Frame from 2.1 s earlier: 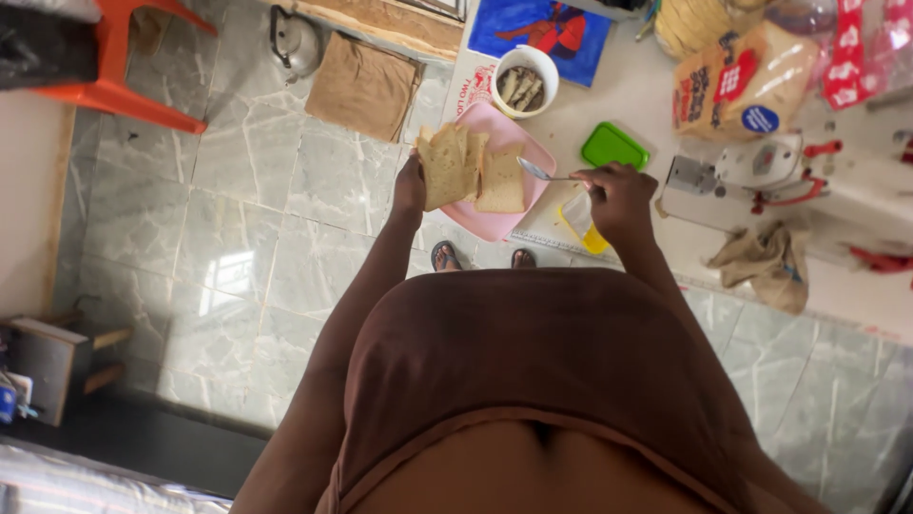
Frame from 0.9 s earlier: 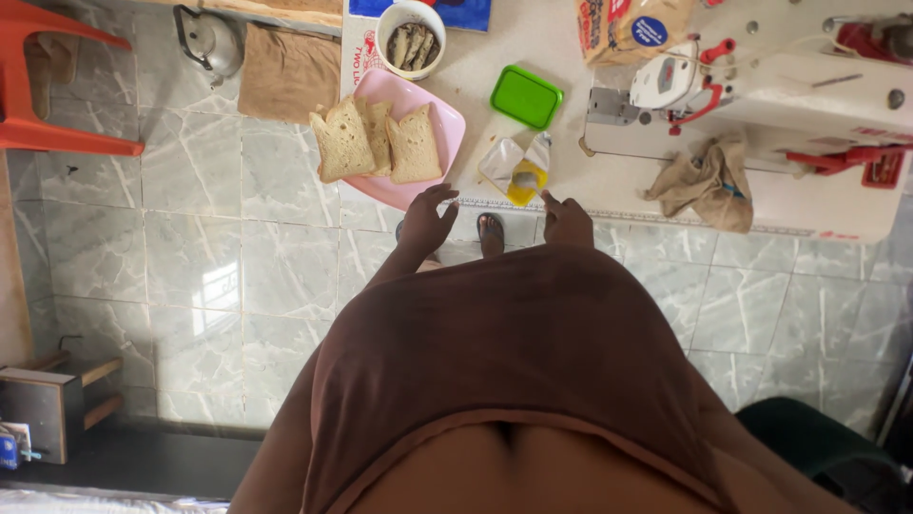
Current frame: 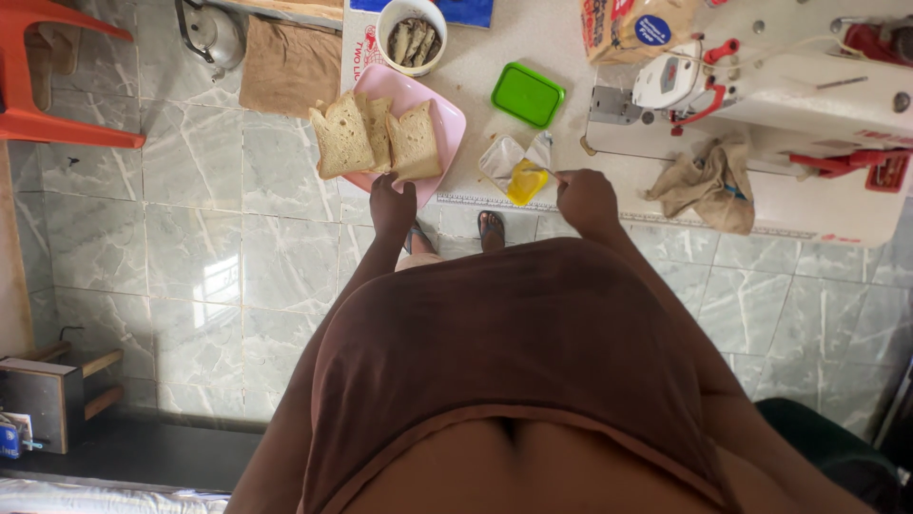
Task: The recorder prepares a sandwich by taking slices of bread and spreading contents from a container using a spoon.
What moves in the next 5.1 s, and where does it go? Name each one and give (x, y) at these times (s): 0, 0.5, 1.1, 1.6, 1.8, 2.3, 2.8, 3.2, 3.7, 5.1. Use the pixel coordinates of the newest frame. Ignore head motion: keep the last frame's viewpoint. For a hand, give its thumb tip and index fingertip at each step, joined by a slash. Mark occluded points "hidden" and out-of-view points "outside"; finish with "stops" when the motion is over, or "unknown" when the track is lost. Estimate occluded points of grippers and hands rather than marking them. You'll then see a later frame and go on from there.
metal spoon: (545, 171) (538, 186) (523, 159) (450, 143) (450, 145) (462, 138) (450, 118) (436, 139) (431, 176) (377, 114)
slice of bread: (414, 141) (418, 140) (380, 139) (372, 134) (365, 126) (357, 128) (368, 124) (367, 115) (374, 106) (395, 122)
left hand: (408, 182)/(393, 172) (407, 175)/(392, 170) (376, 167)/(379, 157) (377, 210)/(381, 155) (362, 187)/(359, 138) (341, 179)/(372, 140) (333, 160)/(364, 120) (323, 131)/(361, 98) (330, 125)/(371, 90) (330, 121)/(343, 74)
right hand: (560, 183)/(555, 179) (554, 197)/(550, 192) (549, 185)/(537, 175) (473, 153)/(460, 139) (464, 155)/(457, 146) (476, 151)/(468, 139) (491, 104)/(472, 97) (486, 118)/(459, 123) (463, 163)/(449, 159) (437, 90)/(408, 108)

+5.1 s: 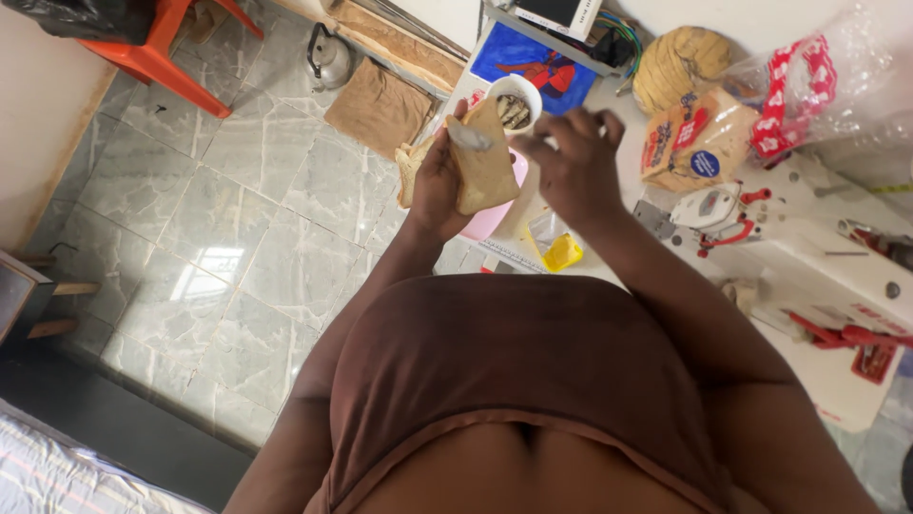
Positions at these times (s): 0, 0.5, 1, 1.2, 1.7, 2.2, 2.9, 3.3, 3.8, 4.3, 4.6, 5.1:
metal spoon: (489, 140) (593, 171) (571, 237) (568, 228) (555, 223) (563, 220) (559, 222) (561, 219) (562, 218) (555, 192) (577, 179) (542, 198)
slice of bread: (482, 157) (466, 151) (481, 157) (479, 157) (468, 157) (471, 156) (470, 157) (470, 158) (467, 157) (508, 193) (496, 181) (494, 177)
left hand: (442, 132)/(467, 102) (421, 131)/(464, 113) (440, 139)/(474, 119) (441, 140)/(472, 118) (426, 143)/(458, 123) (429, 144)/(462, 124) (427, 141)/(464, 123) (427, 144)/(459, 122) (425, 143)/(465, 128) (475, 161)/(520, 173) (466, 154)/(515, 154) (463, 153)/(492, 153)
right hand: (545, 141)/(517, 145) (616, 192)/(612, 172) (584, 259)/(578, 243) (581, 251)/(574, 234) (566, 239)/(561, 226) (572, 235)/(568, 225) (568, 237)/(565, 230) (572, 234)/(567, 227) (590, 233)/(577, 228) (577, 199)/(571, 190) (593, 191)/(592, 183) (583, 185)/(565, 189)

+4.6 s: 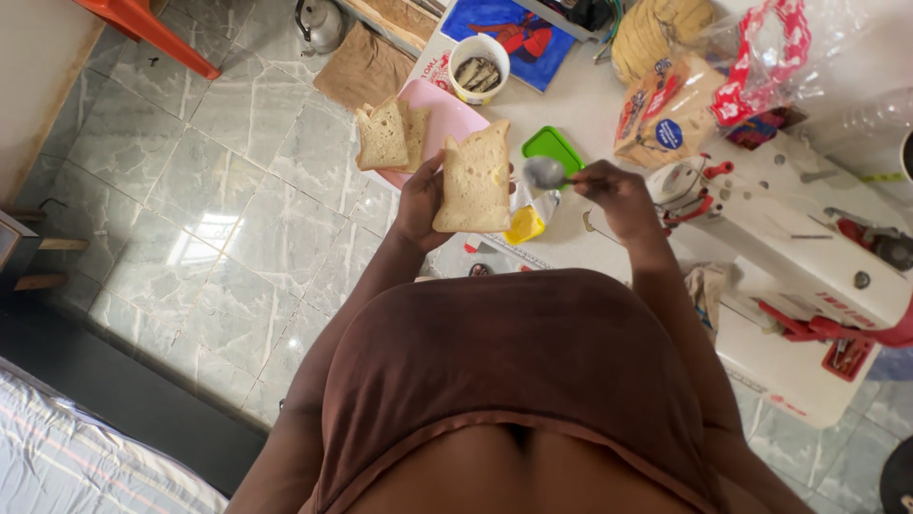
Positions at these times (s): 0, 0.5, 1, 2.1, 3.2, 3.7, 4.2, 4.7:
metal spoon: (561, 177) (523, 198) (514, 177) (518, 144) (522, 146) (542, 116) (524, 180) (503, 180)
slice of bread: (474, 180) (474, 173) (475, 170) (482, 177) (492, 195) (493, 198) (459, 165) (463, 165)
left hand: (443, 152)/(495, 151) (442, 148)/(473, 148) (441, 145)/(473, 144) (450, 146)/(484, 142) (469, 159)/(499, 162) (469, 163)/(506, 156) (421, 145)/(446, 124) (424, 143)/(451, 119)
right hand: (576, 190)/(576, 181) (565, 185)/(546, 190) (547, 174)/(538, 169) (560, 140)/(545, 143) (544, 140)/(535, 143) (582, 112)/(560, 120) (558, 179)/(539, 171) (545, 178)/(524, 178)

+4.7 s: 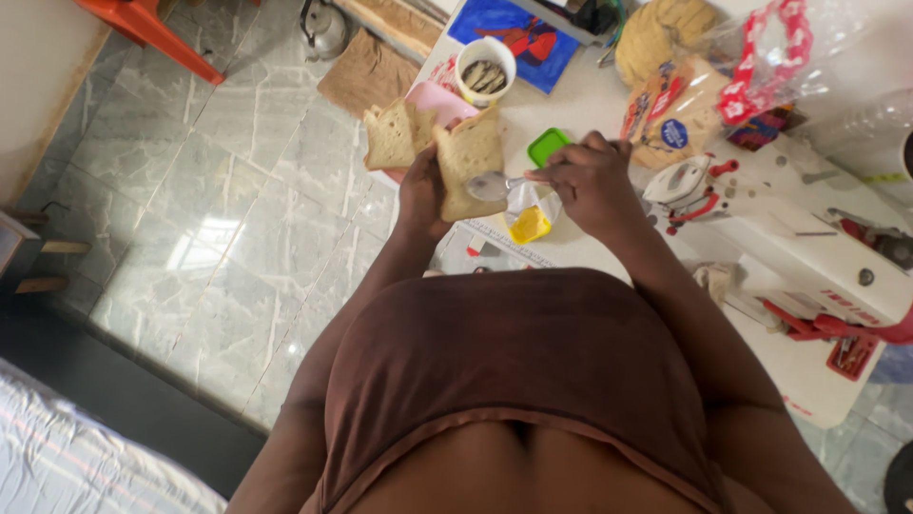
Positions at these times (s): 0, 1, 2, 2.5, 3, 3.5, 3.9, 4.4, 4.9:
metal spoon: (509, 183) (563, 198) (644, 270) (663, 267) (676, 211) (647, 205) (640, 214) (645, 221) (637, 185)
slice of bread: (471, 166) (462, 156) (529, 172) stops
yellow butter tub with foil: (531, 218) (531, 218) (531, 218) (663, 266) (735, 236) (738, 251) (721, 274) (730, 287) (658, 247)
left hand: (432, 146)/(458, 123) (427, 138)/(446, 121) (546, 226)/(567, 174) (559, 267)/(588, 230) (588, 256)/(580, 195) (573, 252)/(565, 181) (559, 267)/(567, 195) (559, 267)/(576, 196) (541, 254)/(537, 189)
right hand: (551, 180)/(530, 180) (579, 209)/(582, 196) (655, 308)/(659, 302) (679, 292)/(678, 284) (706, 244)/(708, 230) (680, 231)/(671, 225) (682, 228)/(671, 220) (686, 203)/(677, 200) (706, 175)/(688, 169)

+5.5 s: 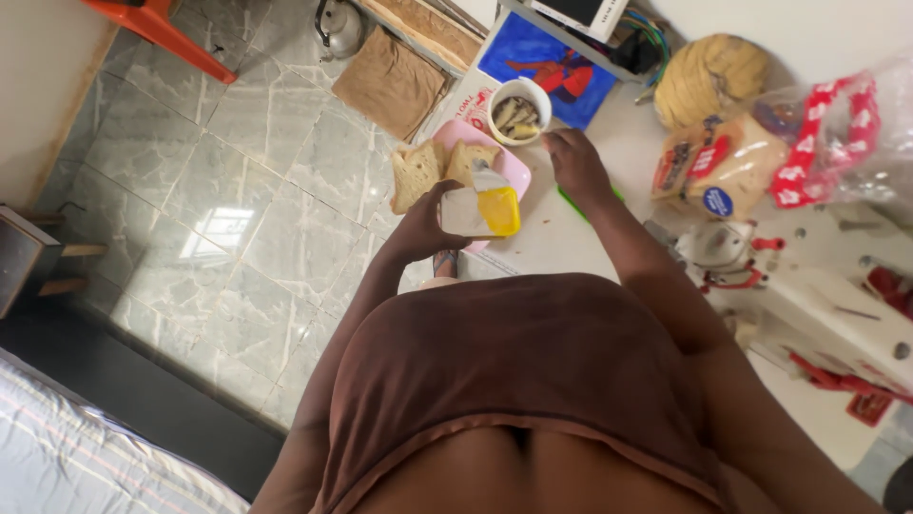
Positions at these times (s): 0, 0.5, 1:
metal spoon: (539, 131) (573, 148) (590, 159)
yellow butter tub with foil: (488, 211) (491, 202) (509, 216)
left hand: (467, 245)/(459, 186) (464, 232)/(466, 173) (477, 244)/(482, 184)
right hand: (553, 150)/(544, 136) (593, 163)/(589, 152) (576, 171)/(572, 171)

